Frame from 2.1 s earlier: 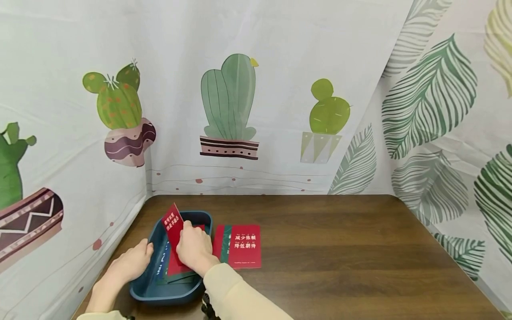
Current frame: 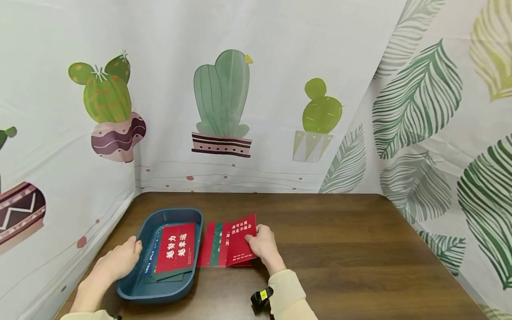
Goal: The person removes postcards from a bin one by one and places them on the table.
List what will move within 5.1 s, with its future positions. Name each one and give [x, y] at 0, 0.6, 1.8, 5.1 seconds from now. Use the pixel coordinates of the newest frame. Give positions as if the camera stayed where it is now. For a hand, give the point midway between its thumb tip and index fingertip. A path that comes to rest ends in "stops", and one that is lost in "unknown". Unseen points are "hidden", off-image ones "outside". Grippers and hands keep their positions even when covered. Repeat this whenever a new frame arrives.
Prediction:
red postcard with small white text: [241, 241] [245, 244] [245, 244] [256, 241]
right hand: [243, 235] [247, 240] [247, 242] [163, 251]

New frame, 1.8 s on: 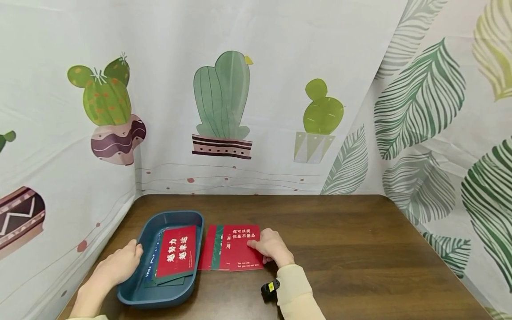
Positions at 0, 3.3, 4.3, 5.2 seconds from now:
red postcard with small white text: [246, 248] [257, 247] stops
red postcard with large white characters: [177, 251] [171, 247] [164, 248] [160, 261]
right hand: [249, 245] [164, 254] [163, 251] [161, 247]

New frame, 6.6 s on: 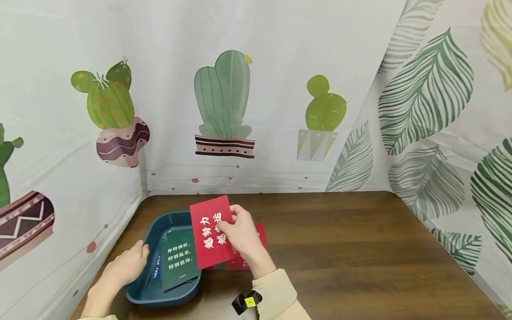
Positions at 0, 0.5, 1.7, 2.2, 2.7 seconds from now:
red postcard with large white characters: [213, 232] [249, 228] [258, 243] stops
right hand: [213, 216] [248, 217] [260, 235] [261, 234] [265, 231]

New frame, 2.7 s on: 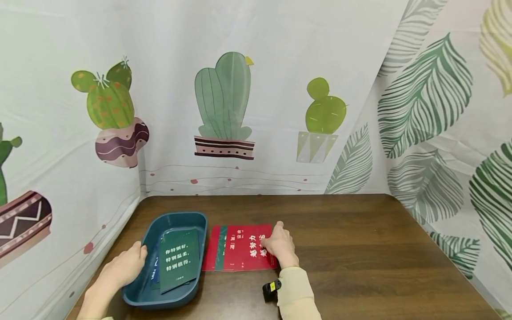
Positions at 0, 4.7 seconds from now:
green postcard with white text: [178, 260] [166, 252]
right hand: [264, 233] [163, 247]

